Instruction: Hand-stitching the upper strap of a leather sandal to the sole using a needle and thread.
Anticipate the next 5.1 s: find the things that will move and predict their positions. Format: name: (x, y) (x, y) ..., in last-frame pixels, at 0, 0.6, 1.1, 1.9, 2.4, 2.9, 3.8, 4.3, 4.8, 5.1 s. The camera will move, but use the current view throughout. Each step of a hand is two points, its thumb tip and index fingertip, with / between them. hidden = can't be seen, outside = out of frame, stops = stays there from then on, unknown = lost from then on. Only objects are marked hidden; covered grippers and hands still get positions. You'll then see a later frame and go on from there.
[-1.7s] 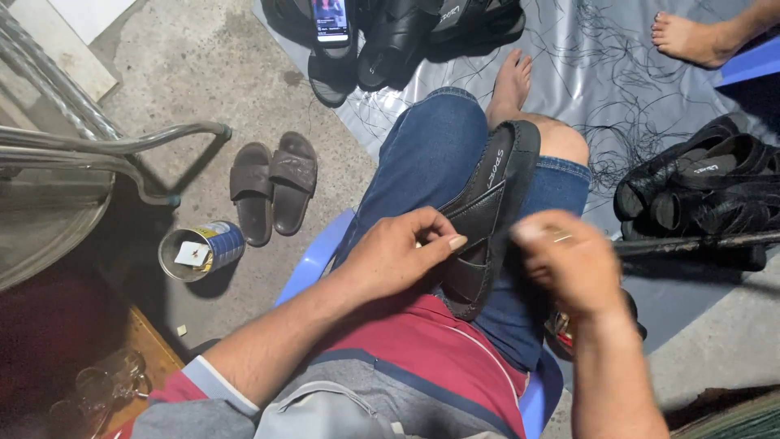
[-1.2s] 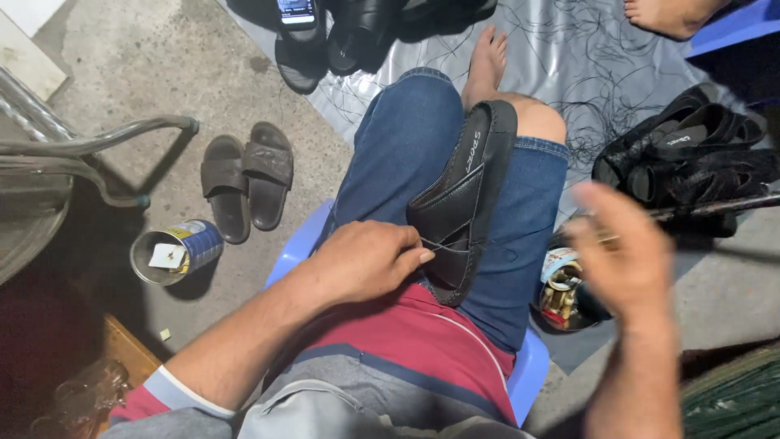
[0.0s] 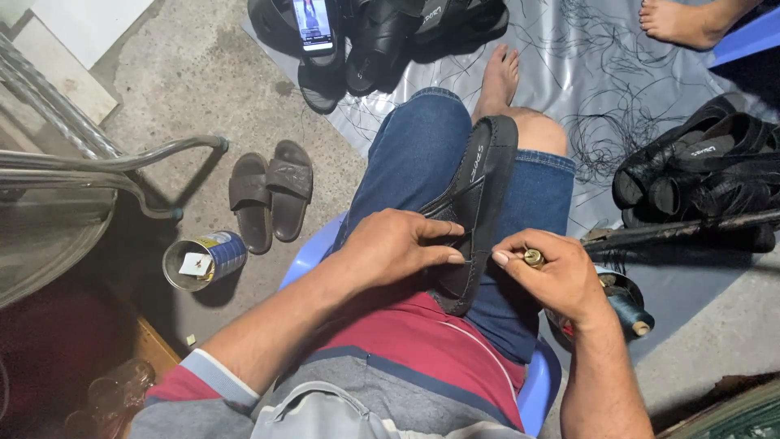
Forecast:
brass-handled stitching awl: (533, 257) (534, 247) (520, 244) (497, 240) hidden hidden hidden hidden hidden hidden
black stitching thread: (480, 256) (468, 256) (349, 172) hidden hidden hidden hidden hidden hidden hidden
left hand: (458, 261)/(461, 232) (444, 242)/(460, 228) (311, 197)/(324, 196) (464, 260)/(465, 238) (466, 259)/(468, 255) (471, 261)/(475, 258) (469, 261)/(476, 262) (461, 261)/(465, 256) (445, 267)/(451, 274) (467, 250)/(479, 242)
right hand: (496, 255)/(496, 246) (500, 251)/(500, 244) (575, 209)/(564, 177) (511, 252)/(485, 236) (514, 257)/(484, 238) (511, 261)/(487, 241) (510, 257)/(486, 242) (501, 261)/(496, 255) (501, 262)/(486, 242) (499, 258)/(486, 241)

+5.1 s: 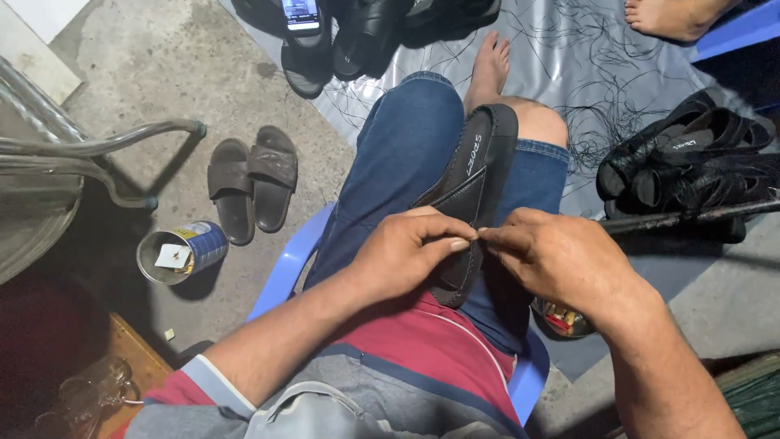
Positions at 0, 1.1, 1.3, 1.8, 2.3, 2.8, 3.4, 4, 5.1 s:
brass-handled stitching awl: hidden (537, 249) (535, 240) (500, 254) (511, 249) (521, 243) (538, 238) (538, 243) (493, 234)
black stitching thread: hidden (490, 240) (480, 249) (455, 246) (451, 252) (451, 249) (484, 237) (484, 247) hidden
left hand: (466, 246)/(478, 238) (457, 237)/(465, 221) (451, 247)/(456, 229) (440, 244)/(448, 218) (427, 236)/(428, 240) (424, 257)/(418, 261) (460, 254)/(455, 223) (465, 253)/(473, 213) (465, 247)/(460, 236)
right hand: (496, 254)/(483, 237) (550, 267)/(527, 230) (501, 247)/(501, 236) (474, 259)/(462, 245) (703, 209)/(719, 202) (503, 238)/(500, 226) (503, 231)/(497, 225) (504, 251)/(505, 247) (507, 245)/(482, 228)

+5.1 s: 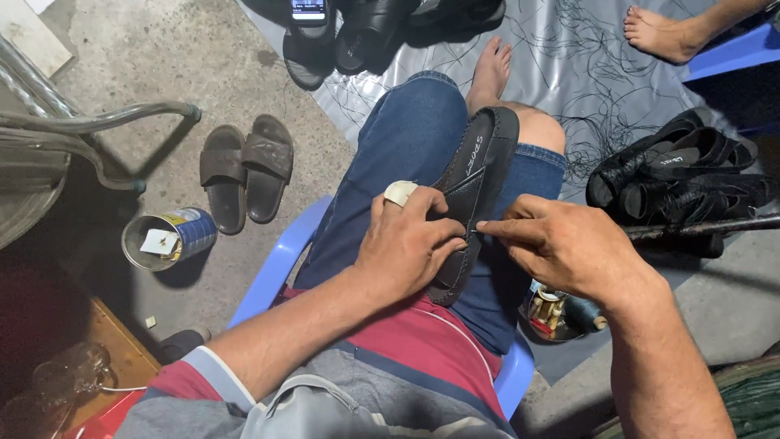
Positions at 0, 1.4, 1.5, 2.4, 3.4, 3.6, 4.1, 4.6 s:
brass-handled stitching awl: (490, 233) hidden hidden hidden hidden hidden (535, 240) (509, 246)
left hand: (461, 245)/(457, 233) (461, 248)/(464, 253) (459, 248)/(462, 244) (478, 252)/(491, 246) (454, 233)/(470, 225) (467, 229)/(474, 226) (449, 241)/(455, 220) (446, 242)/(454, 222)
right hand: (503, 244)/(479, 226) (490, 247)/(477, 230) (495, 251)/(485, 242) (496, 245)/(487, 240) (497, 261)/(476, 229) (525, 273)/(490, 232) (490, 247)/(489, 232) (475, 245)/(466, 239)

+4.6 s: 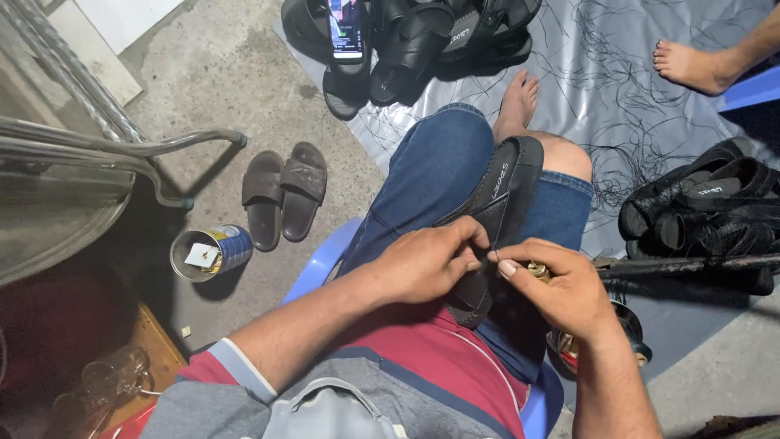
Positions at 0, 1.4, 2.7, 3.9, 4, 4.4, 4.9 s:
brass-handled stitching awl: (535, 270) (559, 260) (533, 251) (525, 253) (525, 254) (526, 253) hidden
black stitching thread: (487, 252) (481, 271) hidden (375, 240) stops
left hand: (473, 264)/(480, 245) (452, 278)/(449, 279) (480, 269)/(492, 249) (493, 270)/(483, 258) (491, 267)/(483, 252) (496, 270)/(483, 242) (498, 274)/(475, 233)
right hand: (501, 268)/(492, 262) (523, 249)/(523, 244) (498, 258)/(508, 261) (536, 263)/(506, 244) (536, 263)/(505, 244) (536, 260)/(506, 241) (527, 262)/(505, 244)

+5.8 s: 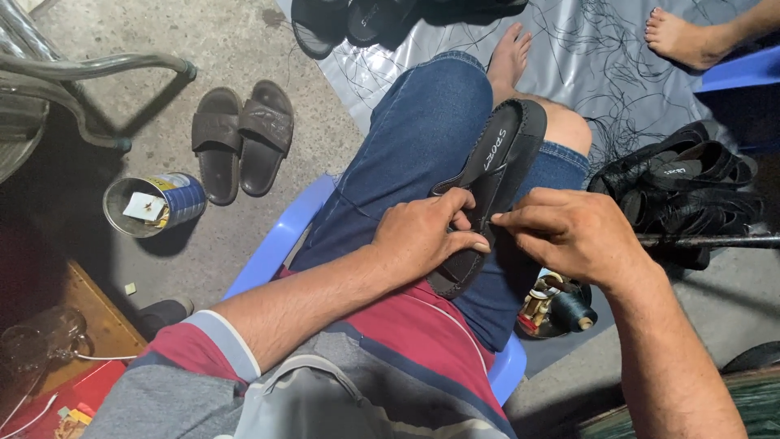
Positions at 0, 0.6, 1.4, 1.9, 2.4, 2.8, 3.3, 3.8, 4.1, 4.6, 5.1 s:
black leather cross-strap sandal: (490, 195) (491, 198) (496, 202) (504, 194) (502, 193) (490, 205) (494, 200) (492, 198) (487, 198) (486, 202) (506, 196)
brass-handled stitching awl: hidden hidden hidden hidden hidden hidden (558, 246) (534, 244) (495, 248) (773, 222) (545, 227)
black stitching thread: (353, 205) (353, 205) hidden hidden hidden (516, 219) (497, 225) (463, 222) (445, 232) (456, 237) (463, 242)
left hand: (487, 250)/(468, 209) (489, 252)/(468, 211) (470, 241)/(470, 231) (481, 233)/(497, 227) (482, 239)/(485, 225) (482, 213)/(501, 194) (464, 242)/(483, 206) (443, 249)/(456, 215) (429, 256)/(442, 221) (439, 224)/(426, 228) (483, 292)/(482, 304)
right hand: (513, 228)/(495, 222) (511, 230)/(494, 224) (508, 241)/(499, 229) (510, 240)/(503, 227) (505, 241)/(500, 227) (575, 264)/(543, 215) (515, 242)/(518, 234) (503, 242)/(492, 228) (481, 245)/(468, 227) outside (520, 211)/(521, 205)

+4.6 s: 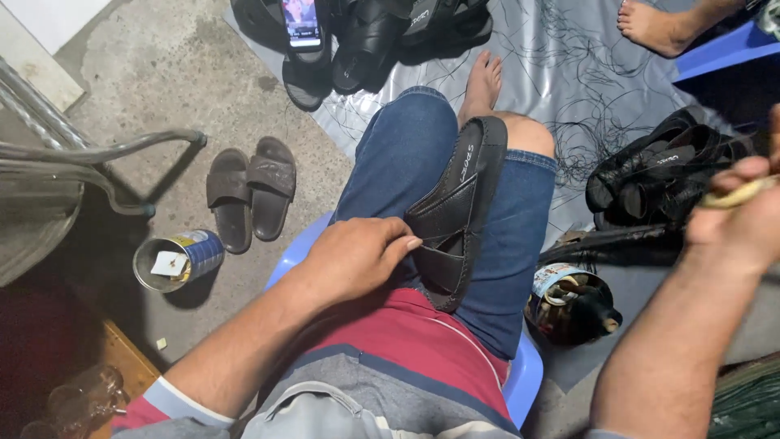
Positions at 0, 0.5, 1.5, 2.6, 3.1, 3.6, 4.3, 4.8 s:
brass-handled stitching awl: (739, 194) (519, 229) (506, 265) (495, 233) hidden hidden hidden hidden
black stitching thread: (444, 251) (453, 254) (460, 260) hidden hidden hidden (339, 241) (339, 241)
left hand: (416, 239)/(409, 244) (447, 289)/(453, 303) (448, 261)/(458, 251) (441, 225)/(431, 203) (441, 221)/(431, 211) (473, 289)/(472, 263) (447, 275)/(466, 260) (445, 275)/(464, 255)
right hand: (778, 149)/(772, 136) (494, 218)/(495, 212) (481, 264)/(474, 263) (507, 243)/(483, 228) (502, 245)/(480, 233) (516, 258)/(496, 244) (507, 250)/(495, 246) (500, 251)/(490, 246)

